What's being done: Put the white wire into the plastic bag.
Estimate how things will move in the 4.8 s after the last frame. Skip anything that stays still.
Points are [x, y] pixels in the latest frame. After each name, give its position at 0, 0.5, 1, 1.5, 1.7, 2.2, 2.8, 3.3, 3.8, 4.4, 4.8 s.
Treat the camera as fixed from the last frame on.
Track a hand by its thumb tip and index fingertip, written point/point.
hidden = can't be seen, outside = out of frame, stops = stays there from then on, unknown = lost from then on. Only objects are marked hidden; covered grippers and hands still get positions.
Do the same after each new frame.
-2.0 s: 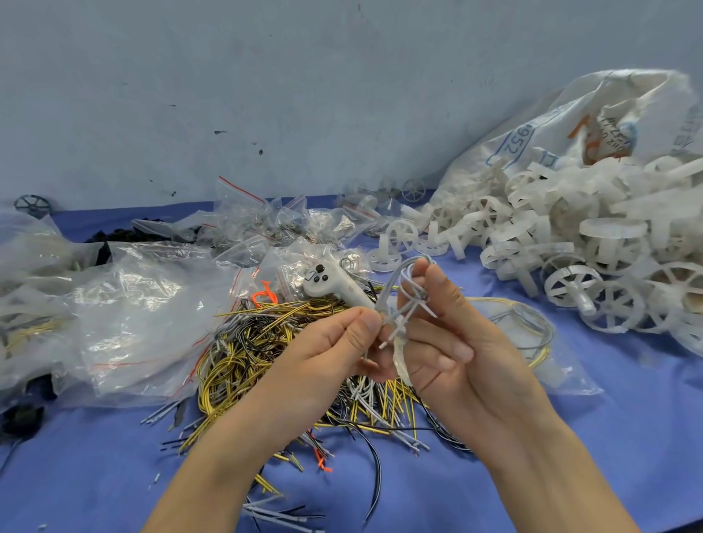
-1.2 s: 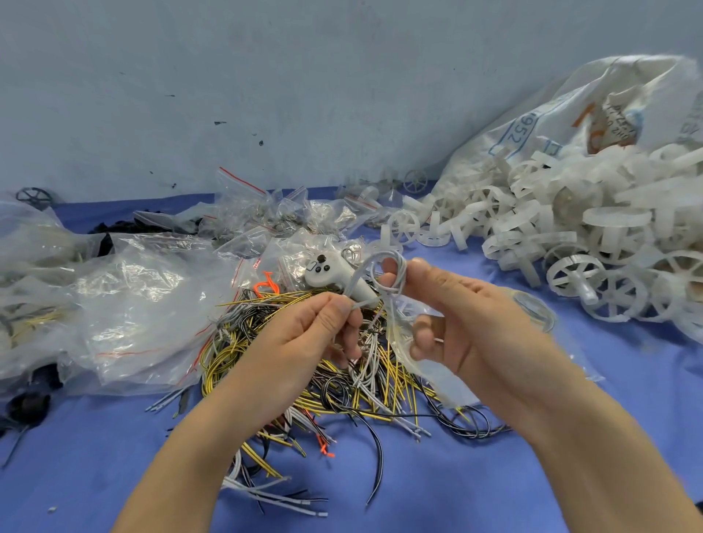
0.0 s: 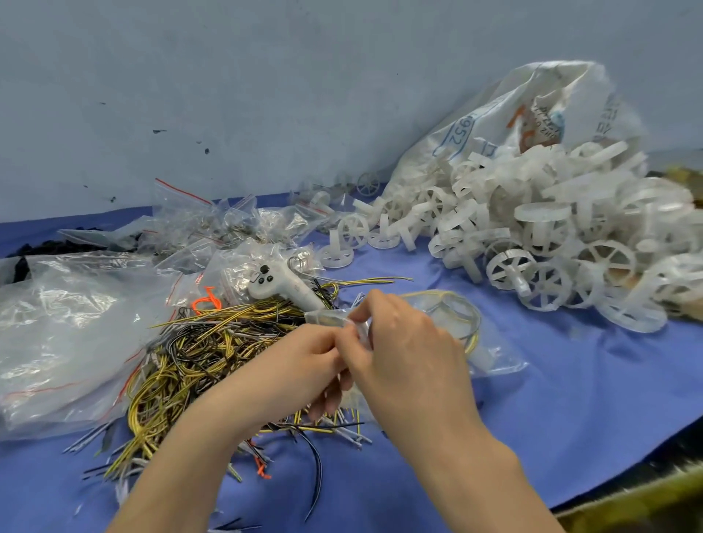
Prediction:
coiled white wire: [386, 325] [473, 325] [476, 323] [464, 322] [461, 324] [458, 317] [463, 311] [472, 316] [472, 317] [464, 324] [445, 324]
clear zip bag with wheels and parts: [439, 341] [444, 336] [443, 337] [434, 338] [427, 340] [429, 327] [416, 319] [417, 325] [420, 332] [442, 331] [422, 336]
small clear packet of metal parts: hidden hidden hidden hidden hidden [217, 266] [220, 255] [160, 232] [229, 327] hidden hidden
left hand: [346, 354]/[353, 381] [442, 296]/[404, 313] [394, 345]/[409, 340] [150, 306]/[187, 309] [93, 324]/[127, 324] [210, 260]/[211, 275] [207, 229]/[206, 247] [155, 172]/[137, 192] [240, 292]/[230, 315] [376, 300]/[400, 310] [335, 312]/[348, 334]
right hand: [342, 320]/[357, 325] [349, 323]/[356, 325] [356, 307]/[369, 313] [348, 289]/[353, 300] [343, 291]/[347, 299] [350, 285]/[355, 302] [356, 268]/[361, 285] [366, 274]/[371, 294] [364, 277]/[370, 297] [344, 281]/[353, 294] [323, 291]/[333, 304]

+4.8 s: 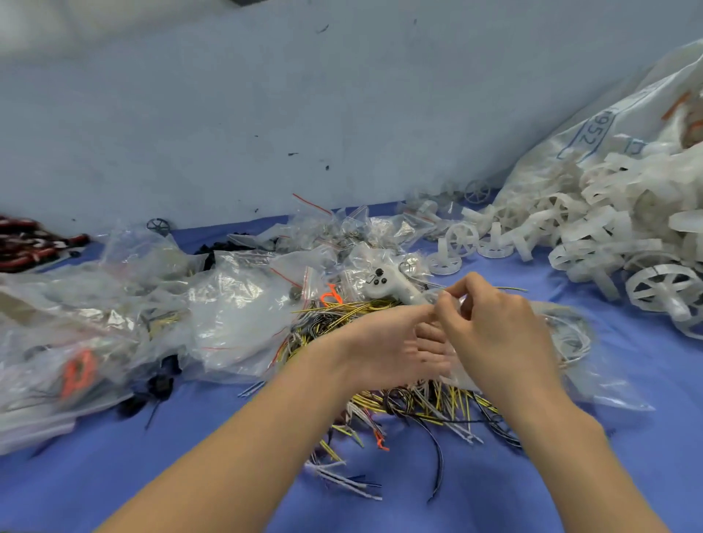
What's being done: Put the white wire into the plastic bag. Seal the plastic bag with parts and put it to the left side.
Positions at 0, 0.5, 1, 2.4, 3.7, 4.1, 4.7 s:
clear zip bag with wheels and parts: [544, 346] [527, 350] [540, 356] [412, 273] [421, 323] [419, 324] [426, 329]
left hand: [451, 314]/[462, 336] [146, 382]/[147, 391] [165, 394]/[155, 392] [420, 127]/[401, 160] [345, 237]/[350, 228] [348, 238]/[349, 223] [422, 253]/[415, 255]
right hand: [442, 294]/[450, 307] [425, 311]/[434, 320] [439, 308]/[444, 320] [594, 193]/[506, 204] [500, 235]/[477, 237] [494, 233]/[469, 241] [487, 222]/[449, 222]

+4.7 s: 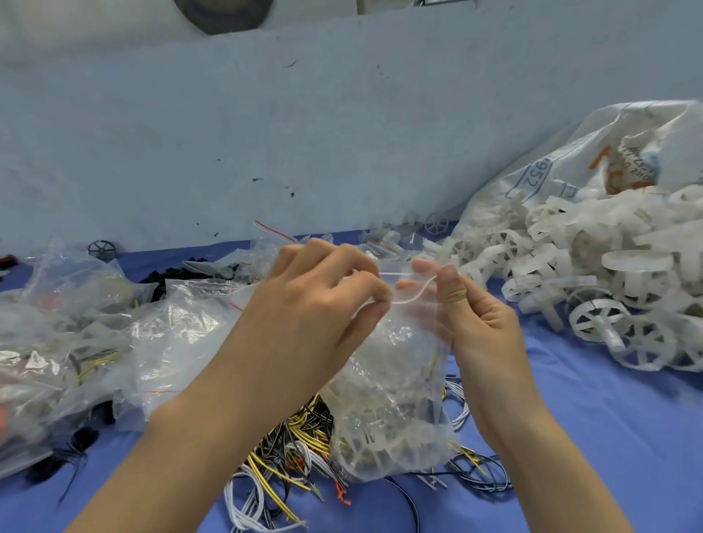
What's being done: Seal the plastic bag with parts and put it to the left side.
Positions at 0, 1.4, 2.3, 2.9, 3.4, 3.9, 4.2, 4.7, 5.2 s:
clear zip bag with wheels and parts: [390, 374] [394, 391] [400, 382] [401, 381] [398, 395] [397, 396] [398, 396] [393, 389] [203, 309]
left hand: [385, 296]/[379, 297] [463, 283]/[446, 298] [369, 324]/[356, 333] [339, 306]/[339, 301] [352, 306]/[363, 288] [355, 299]/[365, 315] [350, 298]/[358, 315] [345, 299]/[337, 314] [133, 178]/[126, 194]
right hand: [447, 266]/[411, 264] [457, 272]/[447, 294] [472, 278]/[471, 287] [479, 273]/[470, 279] [354, 301]/[358, 294] [357, 292]/[362, 294] [367, 290]/[366, 299] [379, 297]/[383, 301] [267, 207]/[295, 226]

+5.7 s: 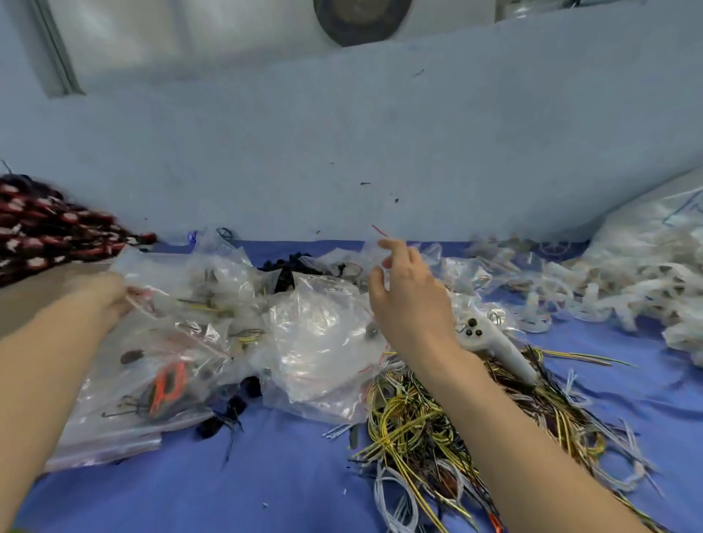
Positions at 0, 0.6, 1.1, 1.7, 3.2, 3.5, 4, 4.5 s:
small red-striped zip bag: [368, 327] [368, 327] [395, 279] [386, 285] [395, 306] hidden hidden hidden
clear plastic zip bag: hidden hidden hidden hidden [322, 343] [334, 310] [405, 256] [692, 337]
left hand: [132, 277]/[153, 282] [345, 274]/[340, 289] [365, 232]/[372, 255] [358, 259]/[361, 267] [346, 356]/[342, 359] [329, 268]/[325, 268] [387, 184]/[393, 188] [638, 323]/[657, 344]
right hand: [376, 265]/[379, 240] [440, 296]/[438, 270] [516, 306]/[510, 281] [465, 321]/[459, 298] [400, 351]/[392, 336] [388, 332]/[388, 304] [439, 226]/[438, 228] outside

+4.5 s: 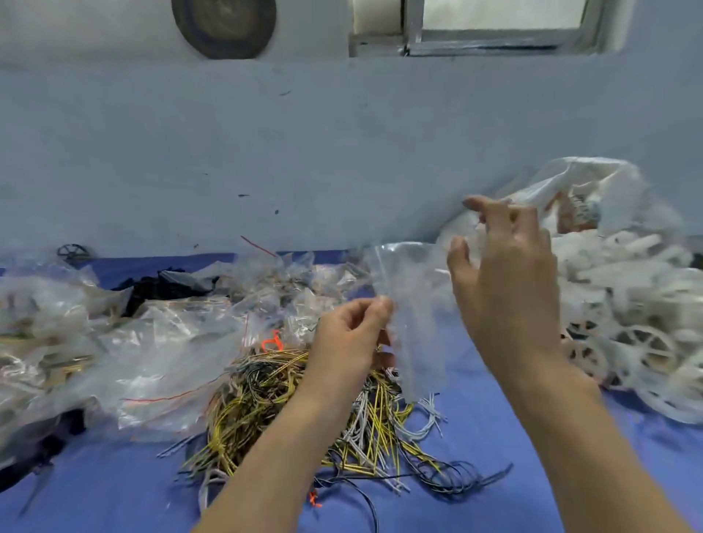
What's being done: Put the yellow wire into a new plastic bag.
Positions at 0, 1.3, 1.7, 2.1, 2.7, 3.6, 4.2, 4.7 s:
clear plastic zip bag: [417, 308] [449, 385] [490, 403] [489, 405] [494, 404] [488, 386] [499, 407] [498, 407]
coiled yellow wire: hidden hidden [328, 363] [316, 369] [347, 318] [451, 458] hidden hidden
left hand: [389, 302]/[402, 316] [406, 380]/[403, 398] [377, 367]/[370, 383] [333, 402]/[339, 391] [334, 331]/[329, 326] [440, 392]/[450, 393] [464, 399]/[485, 396] [359, 397]/[353, 395]
right hand: [456, 239]/[465, 204] [486, 357]/[475, 354] [438, 379]/[436, 376] [442, 385]/[437, 382] [448, 382]/[442, 380] [442, 385]/[436, 385] [443, 387]/[438, 388] [452, 385]/[446, 391]

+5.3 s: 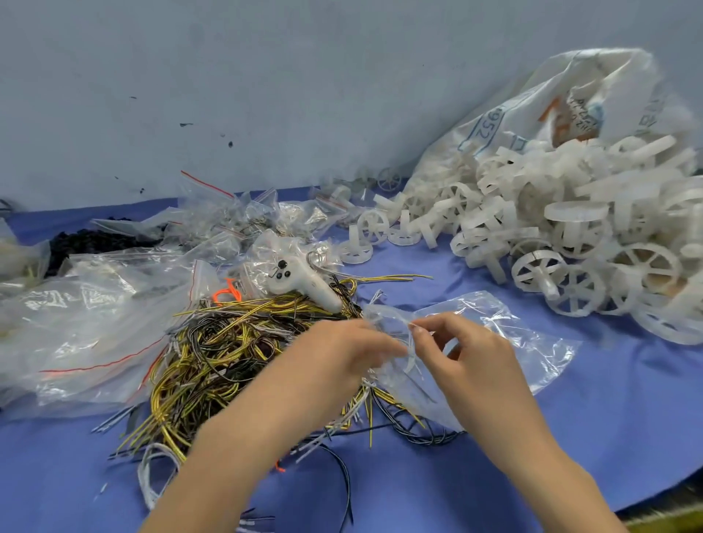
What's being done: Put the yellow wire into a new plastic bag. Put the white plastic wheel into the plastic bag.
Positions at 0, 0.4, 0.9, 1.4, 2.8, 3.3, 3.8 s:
clear plastic zip bag: [478, 352] [484, 353] [481, 356] [472, 358] [524, 346] [529, 348] [532, 349]
coiled yellow wire: hidden hidden [471, 342] [452, 343] hidden hidden [574, 335]
looped white wire: [357, 401] [425, 373] [441, 350] [430, 356] hidden hidden hidden
coiled black wire: [421, 428] [421, 428] [421, 428] [439, 416] hidden hidden [467, 356]
white plastic wheel: [538, 271] [538, 271] [538, 271] [538, 271] [538, 271] [546, 268] [519, 232]
left hand: [383, 348]/[412, 349] [433, 350]/[470, 341] [421, 355]/[420, 361] [418, 426]/[420, 427] [447, 351]/[495, 353] [557, 284]/[554, 304] [521, 233]/[521, 259]
right hand: [413, 332]/[409, 337] [418, 338]/[410, 340] [466, 308]/[458, 319] [459, 309]/[451, 320] [469, 308]/[460, 312] unknown

